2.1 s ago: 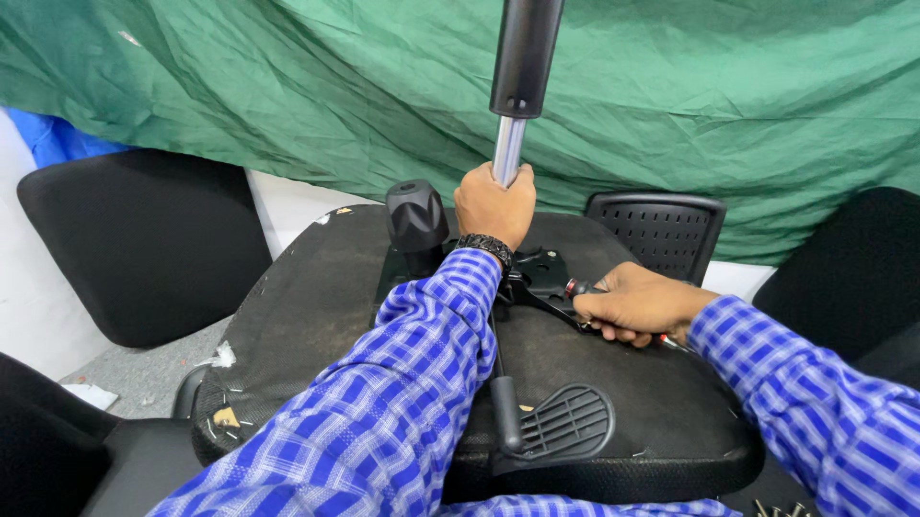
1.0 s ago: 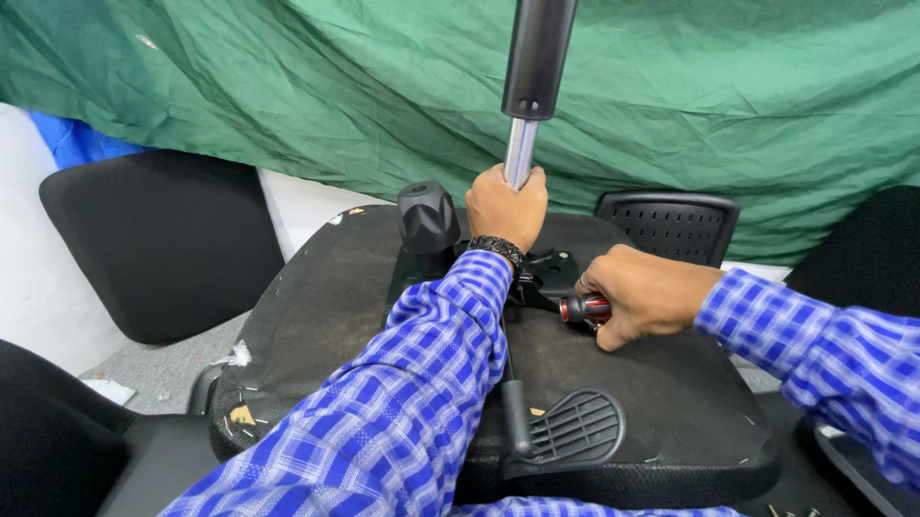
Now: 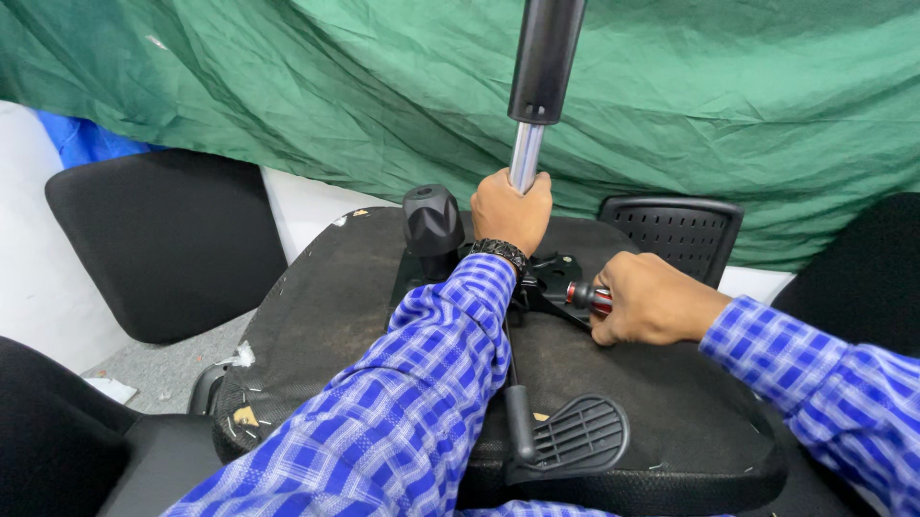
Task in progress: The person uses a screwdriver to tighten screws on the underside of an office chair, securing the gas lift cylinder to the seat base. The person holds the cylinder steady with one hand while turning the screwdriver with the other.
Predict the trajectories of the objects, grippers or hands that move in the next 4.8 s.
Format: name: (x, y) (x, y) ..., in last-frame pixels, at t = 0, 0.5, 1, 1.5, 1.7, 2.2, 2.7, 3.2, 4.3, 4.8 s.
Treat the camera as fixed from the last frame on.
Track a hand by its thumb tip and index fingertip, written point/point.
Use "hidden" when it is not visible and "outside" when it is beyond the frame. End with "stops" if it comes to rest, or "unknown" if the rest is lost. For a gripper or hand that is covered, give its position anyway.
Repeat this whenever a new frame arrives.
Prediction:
red and black screwdriver: (601, 300) (604, 304) (610, 307) (615, 290) (609, 298) (620, 293) (612, 300) (619, 295) (614, 313) (615, 296)
right hand: (597, 334)/(619, 321) (603, 337)/(626, 320) (603, 340)/(606, 324) (598, 328)/(621, 330) (606, 332)/(626, 325) (592, 321)/(629, 337) (604, 327)/(617, 312) (598, 325)/(630, 338) (601, 340)/(609, 320) (601, 329)/(625, 327)

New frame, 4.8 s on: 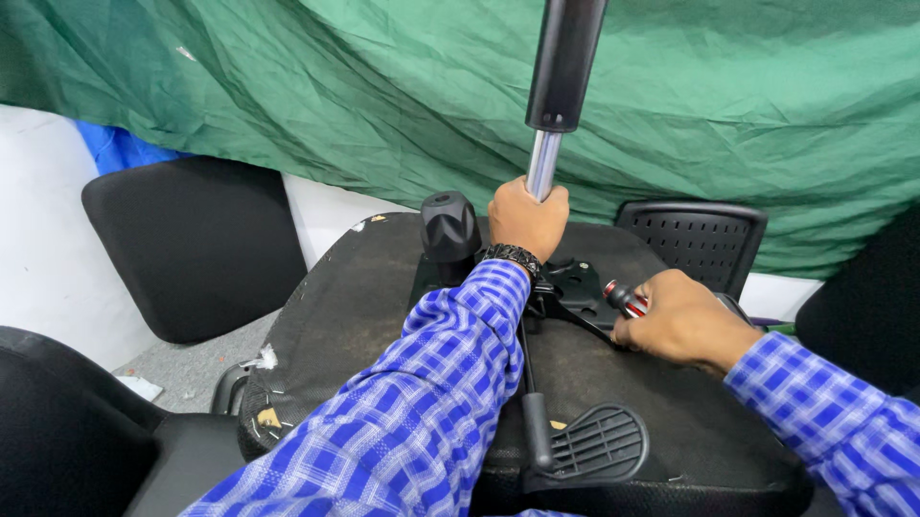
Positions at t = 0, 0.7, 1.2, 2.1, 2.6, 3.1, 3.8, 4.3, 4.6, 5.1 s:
red and black screwdriver: (632, 303) (632, 303) (630, 312) (650, 328) (822, 363) (915, 405) (885, 509) (912, 446) (759, 306) (726, 292)
black chair seat with gas lift cylinder: (535, 346) (533, 346) (534, 347) (534, 349) (530, 348) (530, 349) (527, 356) (524, 357) (520, 353) (513, 349)
brass screw: hidden (618, 342) (618, 344) (618, 347) hidden hidden outside hidden hidden hidden
right hand: (618, 335)/(643, 334) (613, 335)/(640, 338) (616, 338)/(631, 330) (619, 360)/(652, 361) (762, 390)/(818, 410) (847, 424)/(889, 445) outside (850, 448)/(890, 483) (737, 324)/(762, 328) (674, 301)/(717, 321)

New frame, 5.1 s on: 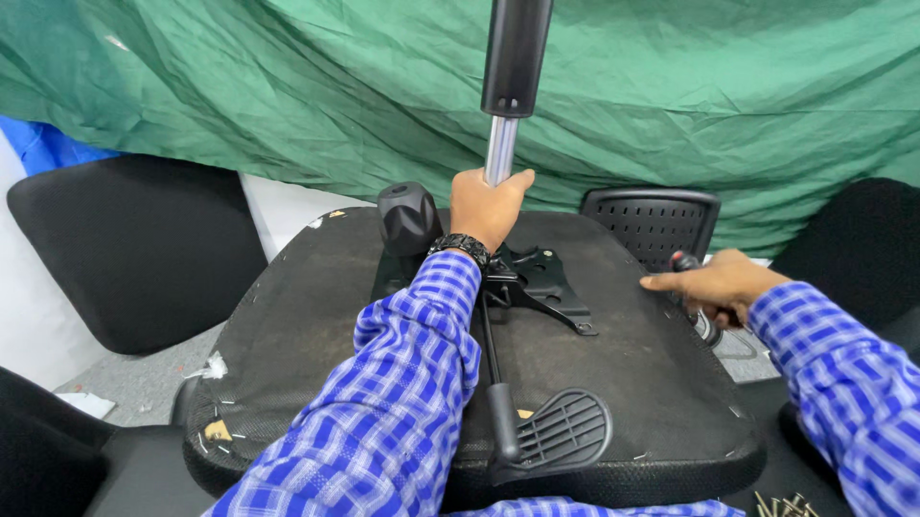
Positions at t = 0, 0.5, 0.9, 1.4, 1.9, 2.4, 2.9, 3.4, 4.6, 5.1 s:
red and black screwdriver: (691, 270) (746, 368) (740, 439) (730, 245) (763, 322) (776, 389) (731, 373) (730, 371) (612, 228) (613, 227)
black chair seat with gas lift cylinder: (489, 339) (500, 343) (512, 353) (506, 332) (521, 330) (531, 336) (511, 345) (511, 344) (506, 335) (508, 335)
left hand: (527, 174)/(512, 198) (525, 168)/(512, 180) (534, 186)/(514, 191) (530, 173)/(511, 185) (548, 149)/(512, 176) (534, 127)/(515, 176) (534, 126)/(509, 175) (520, 125)/(510, 171) (519, 176)/(504, 210) (519, 177)/(505, 208)
right hand: (643, 282)/(684, 299) (670, 309)/(702, 337) (657, 358)/(698, 387) (672, 254)/(709, 278) (704, 317)/(724, 342) (726, 403)/(785, 436) (696, 416)/(746, 402) (698, 413)/(744, 402) (595, 209)/(643, 112) (595, 209)/(636, 131)

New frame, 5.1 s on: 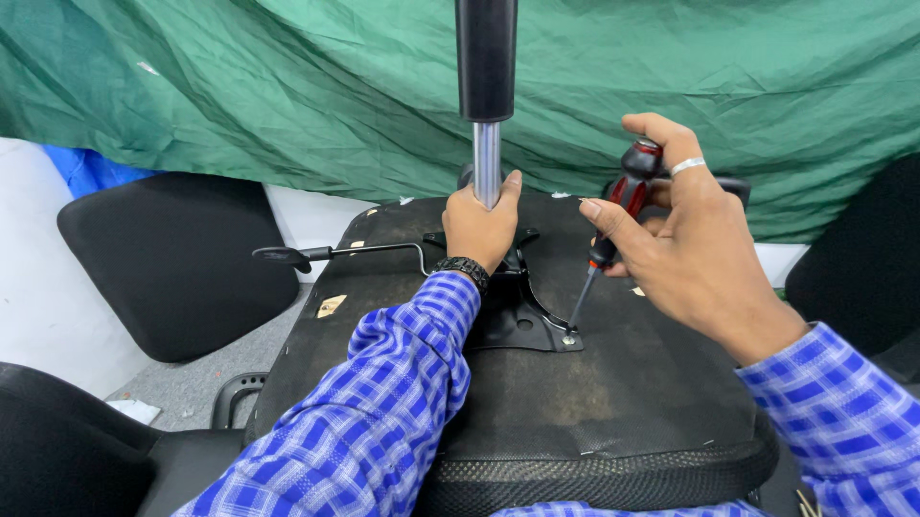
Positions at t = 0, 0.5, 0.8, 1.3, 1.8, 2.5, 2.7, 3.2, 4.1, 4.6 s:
red and black screwdriver: (611, 230) (600, 231) (595, 233) (575, 243) (581, 234) (601, 235) (599, 238) (595, 238) (587, 236) (586, 231)
right hand: (590, 212)/(634, 125) (582, 195)/(617, 129) (566, 194)/(601, 136) (568, 203)/(569, 146) (574, 193)/(586, 136) (598, 189)/(618, 141) (594, 192)/(618, 143) (589, 192)/(615, 142) (565, 191)/(592, 139) (578, 183)/(592, 135)

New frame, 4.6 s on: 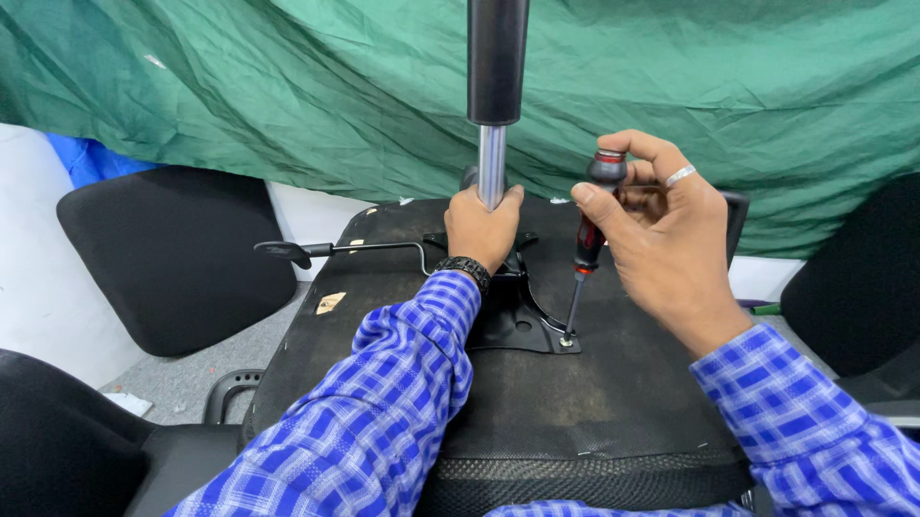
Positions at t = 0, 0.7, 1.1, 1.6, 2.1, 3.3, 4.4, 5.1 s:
right hand: (584, 190)/(599, 144) (593, 182)/(611, 144) (593, 188)/(609, 141) (580, 196)/(603, 144) (576, 192)/(600, 143) (576, 198)/(596, 144) (611, 190)/(619, 142) (582, 201)/(612, 142)

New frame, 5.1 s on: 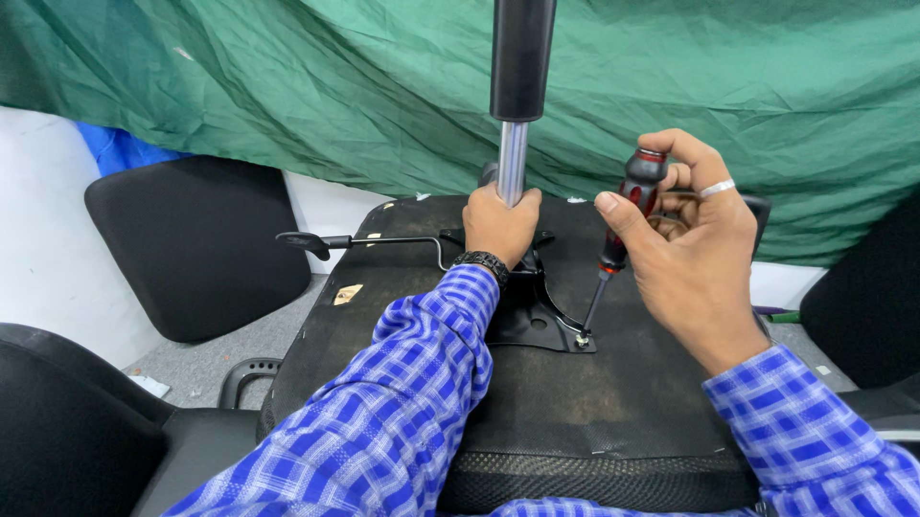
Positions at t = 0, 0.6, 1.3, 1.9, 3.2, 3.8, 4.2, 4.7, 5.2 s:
black chair seat with gas lift cylinder: (526, 332) (528, 332) (526, 330) (526, 331) (524, 336) (523, 339) (523, 341) (520, 342) (511, 345)
right hand: (608, 198)/(642, 138) (618, 190)/(648, 136) (626, 187)/(654, 140) (617, 193)/(656, 144) (631, 189)/(647, 139) (629, 184)/(635, 142) (619, 186)/(638, 143) (605, 194)/(634, 146) (639, 197)/(655, 149)

